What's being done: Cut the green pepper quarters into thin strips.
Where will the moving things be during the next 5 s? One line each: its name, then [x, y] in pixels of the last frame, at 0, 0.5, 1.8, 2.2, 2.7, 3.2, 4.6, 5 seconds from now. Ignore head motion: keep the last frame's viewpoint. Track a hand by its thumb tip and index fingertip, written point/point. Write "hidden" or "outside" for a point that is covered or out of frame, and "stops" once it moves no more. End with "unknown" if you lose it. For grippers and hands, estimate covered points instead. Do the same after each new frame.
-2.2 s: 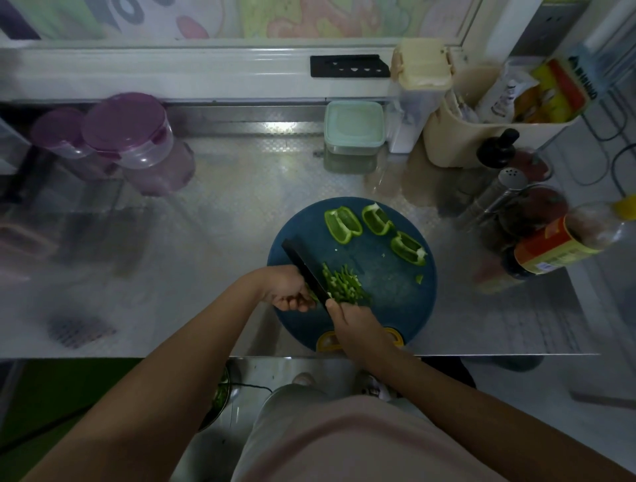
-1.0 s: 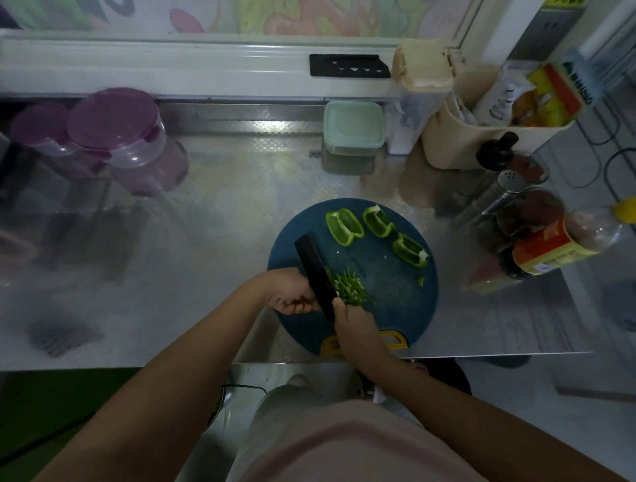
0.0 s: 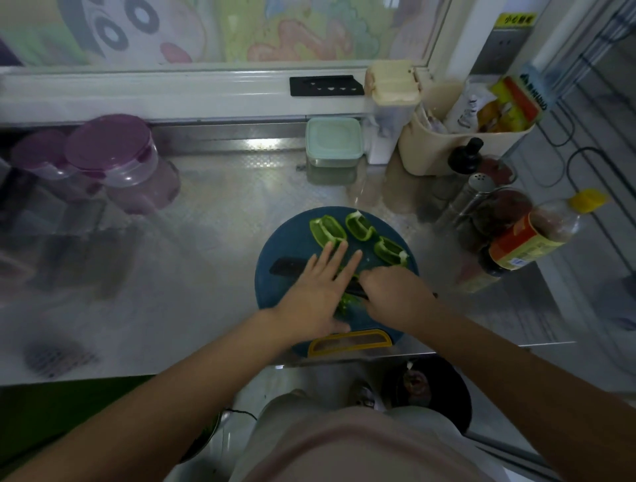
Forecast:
black kitchen knife: [352, 285] [358, 294] [445, 274] [437, 277] [438, 287] [420, 283] [398, 301] [397, 300]
pile of green pepper strips: [345, 302] [337, 303] [320, 282] stops
small green pepper scrap: [403, 280] [403, 280] [403, 280] [403, 280] [390, 284] [383, 298] hidden hidden
left hand: [352, 325]/[359, 247] [336, 323]/[346, 273] [382, 248]/[376, 259] [396, 263]/[388, 258] [395, 283]/[388, 278] [378, 288]/[382, 291] [377, 297]/[381, 321] [376, 297]/[380, 321]
right hand: [361, 290]/[366, 287] [374, 301]/[378, 294] [449, 296]/[453, 325] [443, 301]/[445, 328] [445, 310]/[454, 337] [428, 306]/[440, 333] [419, 303]/[437, 339] [420, 301]/[443, 338]

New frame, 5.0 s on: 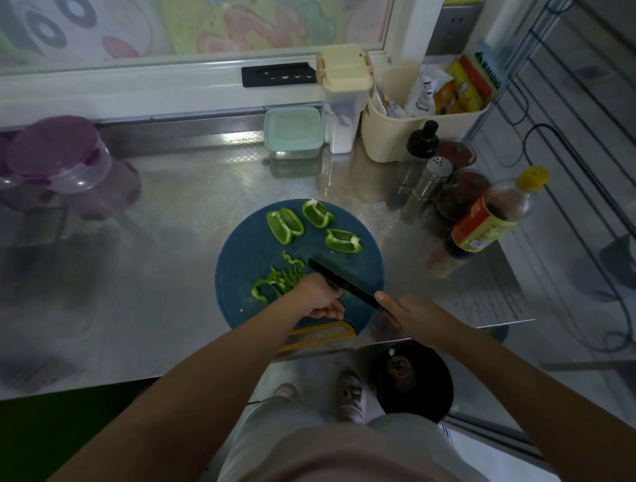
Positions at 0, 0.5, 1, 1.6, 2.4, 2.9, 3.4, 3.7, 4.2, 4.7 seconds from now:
black kitchen knife: [355, 290] [359, 291] [357, 290] [375, 270] [350, 277] [354, 282] [397, 249] [389, 258] [386, 255] [366, 280]
green pepper quarter with white tip: [344, 241] [344, 241] [344, 241] [344, 241] [344, 241] [344, 241] [347, 243] [349, 240] [352, 248] [339, 270]
pile of green pepper strips: [279, 279] [279, 279] [279, 279] [279, 279] [285, 285] [292, 292] [305, 277] stops
left hand: [339, 288]/[342, 312] [341, 288]/[341, 312] [340, 288]/[341, 311] [336, 280]/[324, 292] [328, 286]/[331, 243] [306, 285]/[299, 267] [338, 257]/[348, 225] [346, 258]/[342, 228] [348, 263]/[342, 240] [346, 287]/[335, 259]
right hand: [377, 290]/[400, 326] [383, 292]/[402, 324] [381, 295]/[384, 319] [395, 272]/[404, 310] [350, 289]/[376, 290] [376, 299]/[394, 288] [406, 273]/[429, 294] [394, 277]/[412, 303] [394, 272]/[411, 305] [376, 295]/[382, 325]

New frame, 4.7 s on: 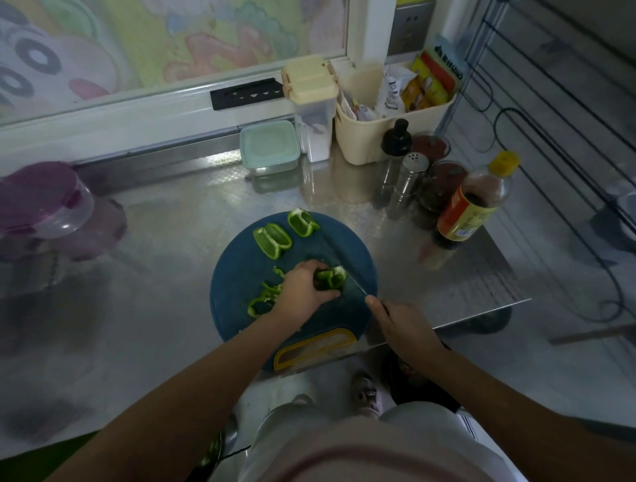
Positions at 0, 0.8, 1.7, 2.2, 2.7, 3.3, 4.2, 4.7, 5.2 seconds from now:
black kitchen knife: [358, 284] [339, 287] [338, 296] [335, 285] [346, 285] [339, 293] [345, 284] [336, 289] [331, 293]
left hand: [339, 294]/[326, 267] [330, 289]/[316, 274] [322, 286]/[317, 279] [323, 281]/[325, 289] [333, 285]/[322, 292] [318, 287]/[324, 292] [330, 288]/[322, 293] [318, 289]/[324, 295] [318, 291]/[325, 295]
right hand: [369, 298]/[380, 326] [357, 308]/[370, 328] [361, 331]/[351, 302] [358, 338]/[344, 298] [349, 297]/[349, 340] [341, 319]/[345, 342] [353, 299]/[348, 340] [348, 318]/[347, 343] [331, 379]/[345, 335]

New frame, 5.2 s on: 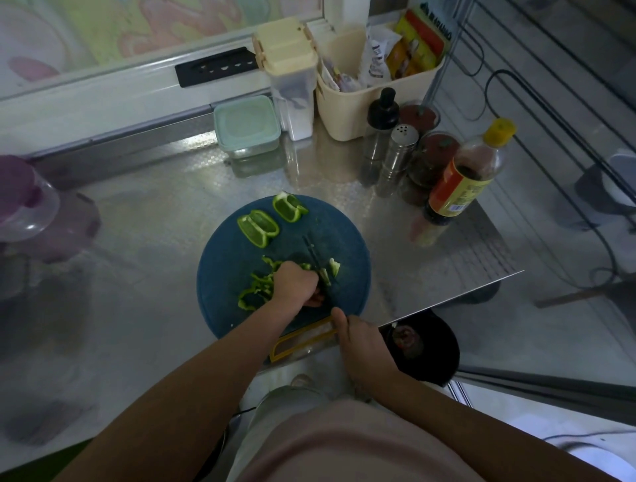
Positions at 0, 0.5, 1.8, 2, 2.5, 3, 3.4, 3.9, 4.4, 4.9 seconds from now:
black kitchen knife: [324, 279] [325, 266] [325, 283] [320, 279] [331, 281] [322, 287] [318, 285] [324, 276] [335, 277] [332, 277]
left hand: [310, 278]/[318, 282] [312, 279]/[316, 284] [307, 281]/[308, 278] [307, 279]/[303, 274] [312, 275]/[313, 282] [305, 276]/[301, 274] [304, 278]/[296, 270] [310, 273]/[306, 269] [311, 265]/[303, 264] [308, 269]/[303, 259]
right hand: [329, 366]/[341, 321] [342, 297]/[341, 292] [336, 316]/[338, 327] [338, 318]/[346, 282] [344, 302]/[346, 342] [344, 316]/[338, 331] [332, 312]/[335, 340] [335, 298]/[336, 335] [351, 299]/[355, 343] [347, 303]/[352, 346]

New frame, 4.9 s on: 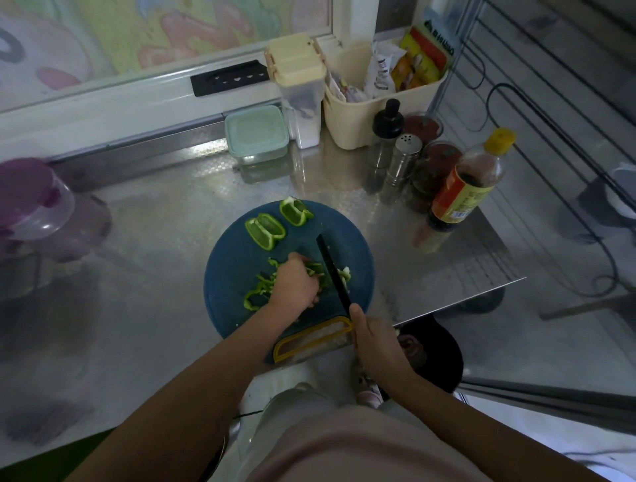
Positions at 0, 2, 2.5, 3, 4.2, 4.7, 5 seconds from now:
black kitchen knife: [336, 278] [327, 282] [324, 283] [326, 272] [318, 285] [320, 275] [327, 278]
left hand: [312, 271]/[308, 261] [308, 280]/[295, 273] [308, 280]/[294, 273] [312, 283]/[296, 271] [306, 286]/[290, 270] [307, 285]/[293, 271] [311, 286]/[299, 273]
right hand: [351, 303]/[354, 346] [351, 300]/[351, 327] [342, 301]/[346, 338] [344, 290]/[340, 318] [333, 304]/[332, 339] [332, 298]/[332, 327] [337, 301]/[343, 327]

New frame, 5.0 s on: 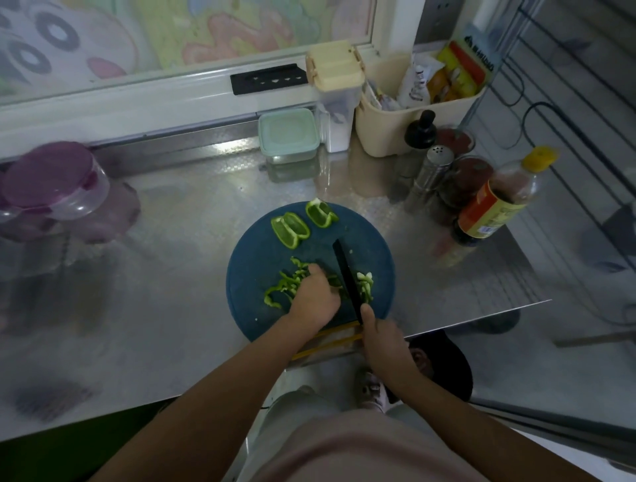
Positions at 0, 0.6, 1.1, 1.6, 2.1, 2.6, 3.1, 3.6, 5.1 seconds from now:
right hand: [359, 305]/[363, 331] [356, 295]/[360, 322] [342, 368]/[358, 320] [359, 317]/[355, 335] [353, 310]/[366, 340] [363, 315]/[361, 317] [368, 305]/[365, 329] [360, 309]/[363, 340] [367, 301]/[371, 332]

